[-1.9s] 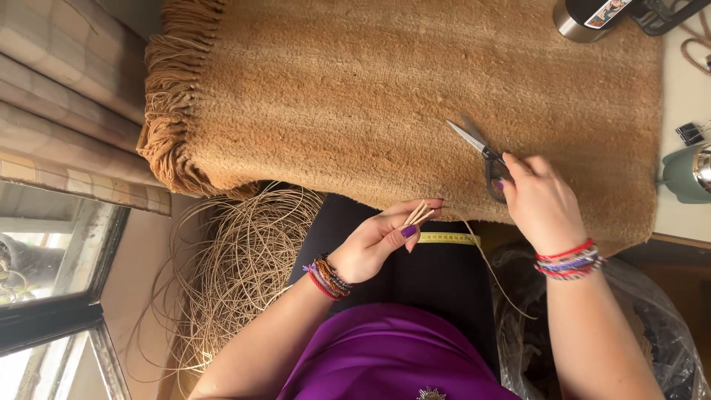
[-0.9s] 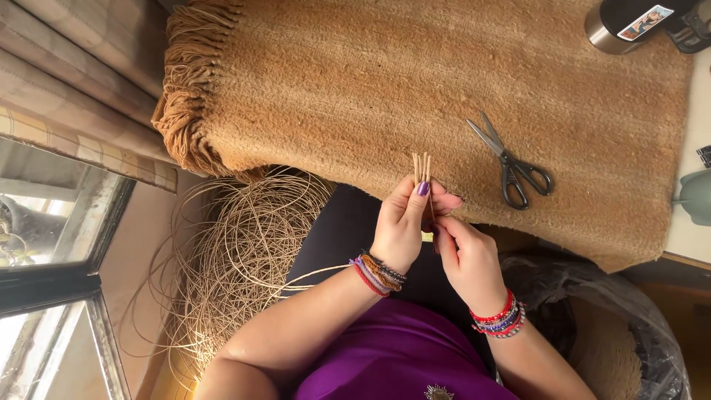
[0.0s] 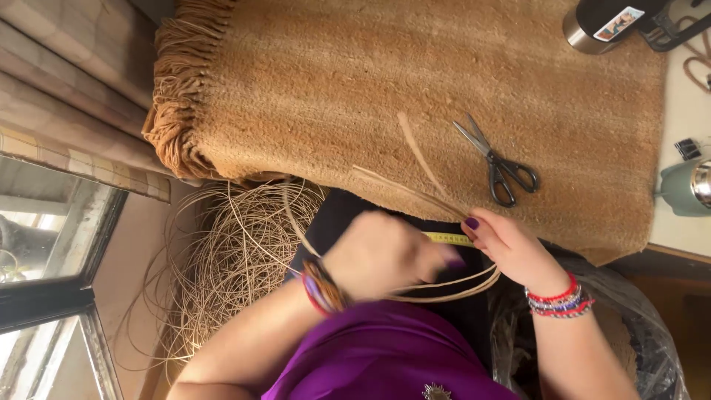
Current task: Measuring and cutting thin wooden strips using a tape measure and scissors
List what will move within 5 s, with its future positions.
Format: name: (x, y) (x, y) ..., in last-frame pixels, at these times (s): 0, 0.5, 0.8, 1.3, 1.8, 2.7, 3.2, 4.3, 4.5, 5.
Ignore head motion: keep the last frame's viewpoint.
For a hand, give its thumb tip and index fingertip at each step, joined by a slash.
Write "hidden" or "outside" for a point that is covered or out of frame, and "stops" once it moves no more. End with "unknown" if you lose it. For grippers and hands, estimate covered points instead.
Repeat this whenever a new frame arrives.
bundle of thin wooden strips: (433, 202) (446, 209) (430, 212) (469, 224) (465, 231) (364, 257) (442, 196) (460, 236) (440, 206) (455, 229)
left hand: (456, 256)/(429, 269) (356, 207)/(391, 188) (302, 189)/(324, 173) (398, 226)/(414, 211) (414, 240)/(413, 207) (502, 267)/(484, 236) (324, 203)/(321, 201) (423, 240)/(428, 237) (326, 202)/(339, 190) (428, 233)/(451, 217)
right hand: (469, 220)/(465, 233) (518, 235)/(510, 225) (569, 255)/(573, 265) (534, 251)/(537, 253) (544, 261)/(547, 264) (495, 263)/(498, 259) (579, 258)/(579, 248) (493, 253)/(491, 248) (541, 245)/(545, 244) (484, 241)/(481, 240)

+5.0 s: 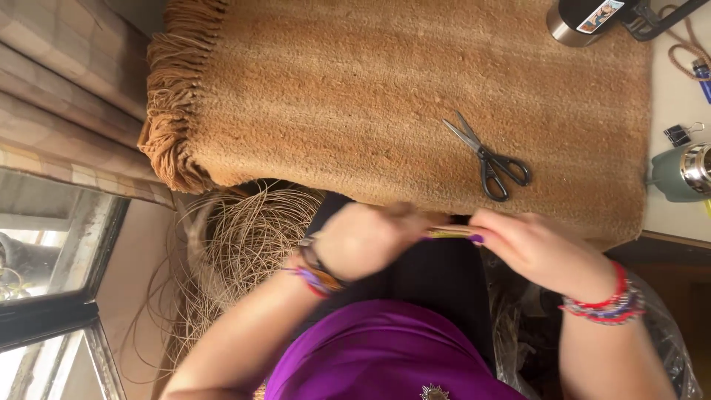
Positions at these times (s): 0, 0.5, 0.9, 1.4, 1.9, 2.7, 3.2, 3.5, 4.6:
black-handled scissors: (484, 153) (484, 153) (484, 153) (484, 153) (489, 165) (457, 222) (454, 223) (452, 223) (485, 145)
bundle of thin wooden strips: (448, 229) (417, 209) (450, 230) (418, 212) (395, 190) (408, 204) (406, 215) (403, 227) (397, 203)
long thin wooden strip: hidden hidden hidden hidden (488, 226) (484, 214) (482, 214) (477, 221) (454, 249)
left hand: (421, 235)/(443, 218) (347, 221)/(358, 197) (403, 237)/(423, 222) (398, 221)/(401, 233) (379, 198)/(386, 212) (388, 210)/(391, 229) (388, 224)/(385, 246) (399, 233)/(396, 256) (389, 209)/(391, 234)
right hand: (479, 240)/(476, 239) (494, 237)/(493, 236) (489, 240)/(493, 244) (502, 198)/(496, 191) (500, 196)/(506, 169) (454, 248)/(438, 240) (449, 246)/(440, 245) (470, 246)/(440, 258) (493, 180)/(495, 164)

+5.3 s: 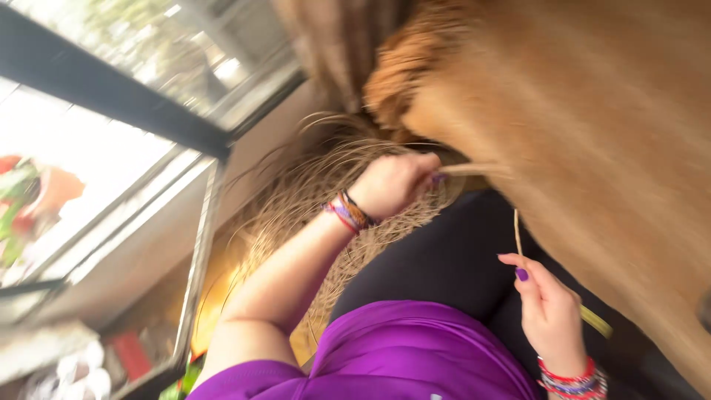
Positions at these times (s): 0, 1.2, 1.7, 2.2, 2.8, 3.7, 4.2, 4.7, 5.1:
yellow tape measure: (594, 321) (464, 268) (377, 245) (357, 216) (376, 217) (451, 283) (453, 261) (439, 272) (412, 259)
long thin wooden strip: (519, 242) (474, 230) (483, 240) (372, 204) (385, 210) (335, 240) (453, 254) (432, 266) (368, 263)
left hand: (433, 180)/(428, 179) (449, 265)/(460, 258) (299, 197)/(292, 191) (354, 203)/(353, 194) (328, 180)/(331, 178) (457, 270)/(443, 261) (362, 211)/(357, 212) (358, 215)/(367, 191) (516, 311)/(501, 310)
right hand: (524, 272)/(504, 261) (491, 252)/(489, 251) (501, 260)/(504, 263) (391, 224)/(395, 225) (432, 239)/(423, 223) (464, 284)/(459, 288) (552, 311)/(541, 311) (543, 315)/(534, 318) (531, 318)/(521, 318)

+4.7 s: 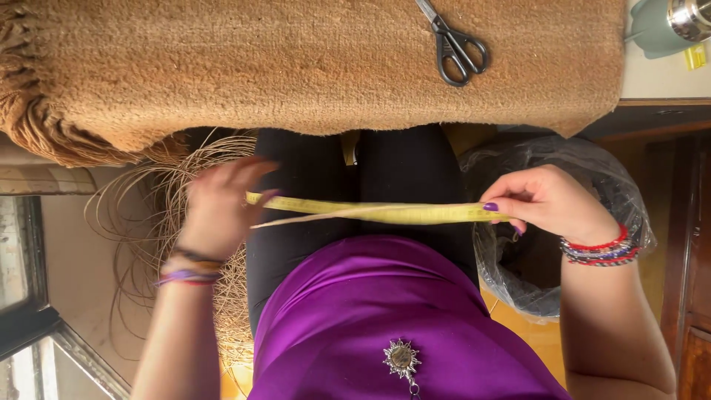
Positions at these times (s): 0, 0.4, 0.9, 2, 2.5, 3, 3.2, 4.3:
yellow tape measure: (378, 212) (341, 214) (432, 207) (357, 214) stops
long thin wooden strip: (372, 209) (301, 238) (442, 198) (444, 204) (434, 198) (401, 190) (401, 187) (317, 133)
left hand: (276, 194)/(274, 166) (457, 217)/(447, 221) (369, 198)/(366, 201) (378, 205)/(383, 199) (428, 198)/(424, 213) (398, 174)/(395, 159) (408, 174)/(396, 146) (153, 93)/(162, 84)
right hand: (489, 207)/(483, 213) (476, 216)/(469, 220) (518, 209)/(508, 212) (528, 214)/(514, 211) (446, 196)/(437, 201) (399, 169)/(379, 178) (393, 168)/(377, 179) (446, 168)/(433, 168)

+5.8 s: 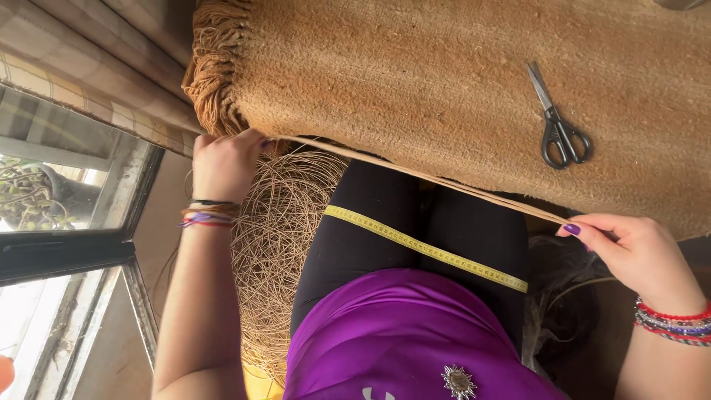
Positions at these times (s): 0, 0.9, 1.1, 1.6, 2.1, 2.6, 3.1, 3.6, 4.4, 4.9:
yellow tape measure: (427, 249) (427, 249) (427, 249) (427, 249) (427, 249) (425, 237) (450, 230) (459, 240) (464, 239) (453, 214)
long thin wooden strip: (428, 177) (446, 196) (434, 189) (415, 194) (407, 189) (368, 179) (443, 174) (411, 179) (422, 167) (430, 161)
left hand: (261, 139)/(263, 145) (391, 190)/(394, 182) (377, 187)/(382, 181) (360, 192)/(368, 188) (356, 185)/(362, 180) (367, 219)/(359, 213) (358, 213)/(364, 216) (436, 233)/(435, 232) (432, 232)/(431, 226) (402, 191)/(400, 185)
right hand: (578, 230)/(564, 233) (512, 215)/(500, 222) (496, 204)/(483, 208) (471, 209)/(458, 205) (462, 201)/(453, 200) (436, 201)/(431, 201) (542, 230)/(536, 226) (489, 229)/(484, 227) (501, 223)/(494, 219) (498, 211)/(495, 208)

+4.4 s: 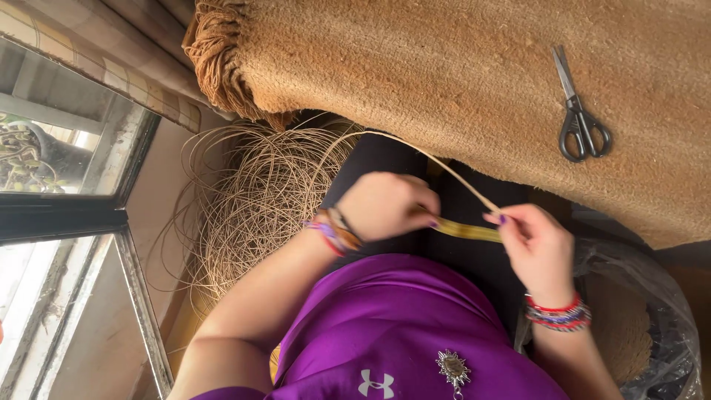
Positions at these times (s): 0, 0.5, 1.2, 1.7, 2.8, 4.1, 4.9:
yellow tape measure: (467, 231) (459, 208) (458, 207) (462, 211) (493, 224) (471, 238) (470, 234)
long thin wooden strip: (428, 154) (437, 149) (402, 157) (401, 160) (490, 219) (480, 228) (478, 227)
left hand: (434, 222)/(433, 216) (407, 178)/(406, 172) (458, 197)/(453, 196) (464, 193)/(462, 199) (477, 212)/(478, 204) (437, 211)/(431, 208) (442, 217)/(437, 214)
right hand: (504, 217)/(497, 212) (503, 205)/(499, 201) (461, 189)/(458, 185) (464, 193)/(463, 185) (538, 246)/(532, 246) (530, 253)/(523, 249) (524, 246)/(521, 240)

